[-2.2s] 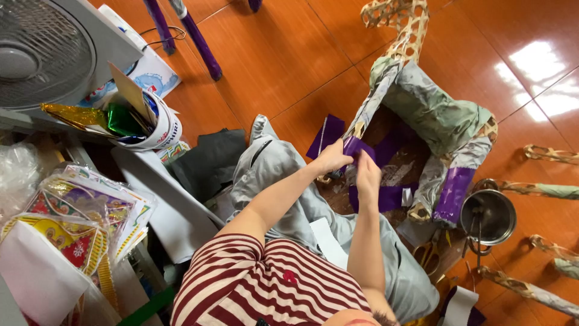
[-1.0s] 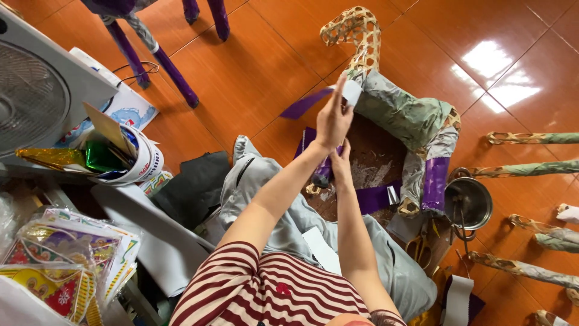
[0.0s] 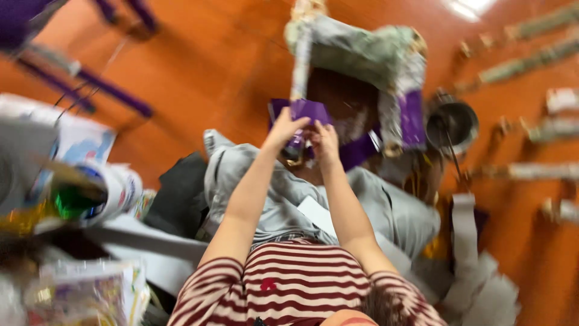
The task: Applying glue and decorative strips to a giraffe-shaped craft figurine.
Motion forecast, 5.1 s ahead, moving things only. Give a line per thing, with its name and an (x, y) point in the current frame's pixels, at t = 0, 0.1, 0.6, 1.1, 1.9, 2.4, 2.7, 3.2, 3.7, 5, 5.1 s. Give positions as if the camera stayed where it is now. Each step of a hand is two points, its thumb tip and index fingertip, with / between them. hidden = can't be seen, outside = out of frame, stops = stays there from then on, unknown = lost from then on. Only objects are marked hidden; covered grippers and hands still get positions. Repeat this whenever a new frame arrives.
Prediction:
small paper-covered woven giraffe figurine: (351, 50) (348, 38) (364, 60) (356, 62) (368, 75) (367, 77) (364, 78) (365, 77) (362, 77) (365, 74) (369, 78)
purple foil strip with white backing: (308, 112) (308, 112) (297, 124) (282, 116) (319, 116) (313, 117) (313, 122) (297, 119) (279, 76) (292, 96) (293, 106)
left hand: (307, 119)/(298, 111) (302, 114)/(295, 107) (318, 130)/(311, 113) (285, 111)/(256, 89) (321, 118)/(307, 108) (321, 126)/(304, 115) (319, 127)/(306, 118) (320, 131)/(304, 109) (293, 86)/(271, 59) (319, 118)/(295, 96) (303, 111)/(270, 89)
right hand: (317, 120)/(317, 123) (316, 124)/(309, 129) (294, 111)/(292, 113) (293, 114)/(293, 112) (325, 112)/(325, 122) (327, 115)/(318, 118) (312, 100)/(317, 118) (305, 107)/(302, 110) (295, 111)/(319, 91) (309, 100)/(304, 94) (305, 99)/(301, 99)

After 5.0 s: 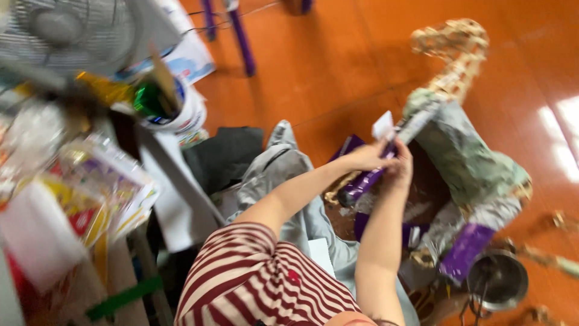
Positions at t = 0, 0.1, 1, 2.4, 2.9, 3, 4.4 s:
small paper-covered woven giraffe figurine: (461, 156) (465, 160) (434, 144) (435, 132) (421, 127) (422, 130) (453, 145)
purple foil strip with white backing: (385, 131) (382, 139) (361, 155) (359, 135) (348, 134) (349, 137) (382, 139)
thin glue applicator stick: (479, 299) (479, 299) (464, 269) (446, 230) (462, 234) (462, 238) (415, 164)
left hand: (397, 163)/(388, 133) (393, 148)/(377, 113) (378, 138)/(383, 133) (375, 118)/(376, 112) (362, 120)/(364, 116) (367, 123)/(368, 121) (394, 116)/(404, 118)
right hand: (395, 144)/(393, 137) (392, 141)/(388, 138) (445, 266)/(456, 272) (430, 249)/(424, 244) (436, 249)/(434, 245) (431, 251)/(429, 247) (406, 198)/(407, 190)

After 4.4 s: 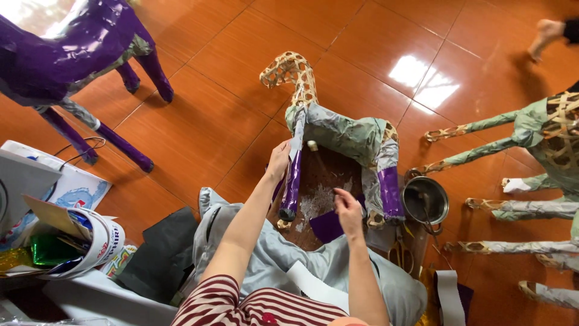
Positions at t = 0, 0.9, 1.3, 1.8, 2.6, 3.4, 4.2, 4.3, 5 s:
small paper-covered woven giraffe figurine: (342, 136) (337, 134) (335, 132) (340, 135) (332, 138) (320, 132) (316, 135) (311, 136) (301, 139)
purple foil strip with white backing: (294, 163) (293, 156) (294, 151) (296, 149) (306, 154) (299, 145) (303, 166) stops
thin glue applicator stick: (325, 168) (315, 163) (442, 170) (430, 203) stops
left hand: (290, 142)/(298, 138) (287, 147)/(296, 141) (286, 146)/(294, 139) (292, 146)/(299, 139) (297, 141)/(303, 136) (305, 150)/(293, 144) (304, 200)/(306, 202) (306, 204)/(304, 201) (288, 199)/(287, 195)
right hand: (337, 196)/(335, 189) (328, 182)/(326, 177) (427, 200)/(434, 190) (398, 189)/(397, 182) (305, 155)/(305, 160) (316, 150)/(317, 148) (304, 139)/(296, 141) (303, 133)/(294, 139) (315, 145)/(295, 150)

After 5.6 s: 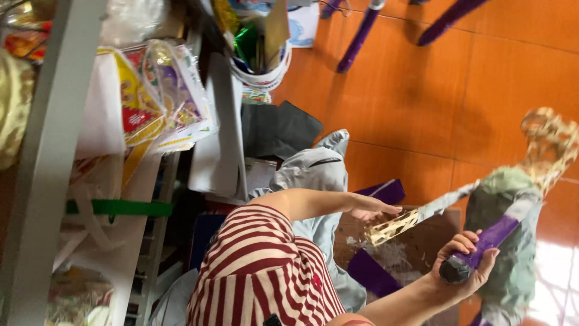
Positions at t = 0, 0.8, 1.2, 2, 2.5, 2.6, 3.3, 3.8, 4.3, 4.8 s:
small paper-covered woven giraffe figurine: (507, 245) (539, 182) (497, 137) (557, 161) stops
purple foil strip with white backing: (496, 234) hidden hidden (518, 241) stops
left hand: (401, 211)/(396, 217) (491, 226)/(492, 205) (416, 186)/(419, 203) (337, 239)/(333, 237) (339, 221)/(341, 219) (336, 217)/(333, 214) (337, 196)/(338, 194) (323, 204)/(327, 205) (327, 224)/(334, 220) (340, 201)/(351, 203)
right hand: (499, 254)/(479, 241) (407, 285)/(407, 277) (349, 283)/(360, 282) (396, 317)/(391, 315) (402, 316)/(401, 320) (425, 319)/outside (348, 224)/(344, 215) (356, 240)/(352, 237) (352, 241)/(363, 225) (350, 252)/(352, 240)

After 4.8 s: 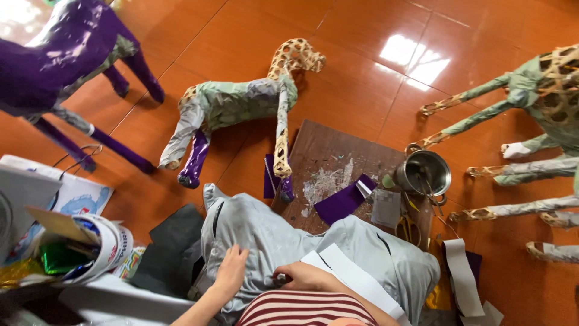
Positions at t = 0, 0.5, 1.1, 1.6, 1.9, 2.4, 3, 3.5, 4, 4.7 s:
left hand: (239, 267)/(247, 255) (232, 293)/(228, 292) (201, 267)/(177, 265) (214, 268)/(179, 269) stops
right hand: (281, 289)/(275, 278) (278, 291)/(275, 288) (260, 300)/(239, 283) stops

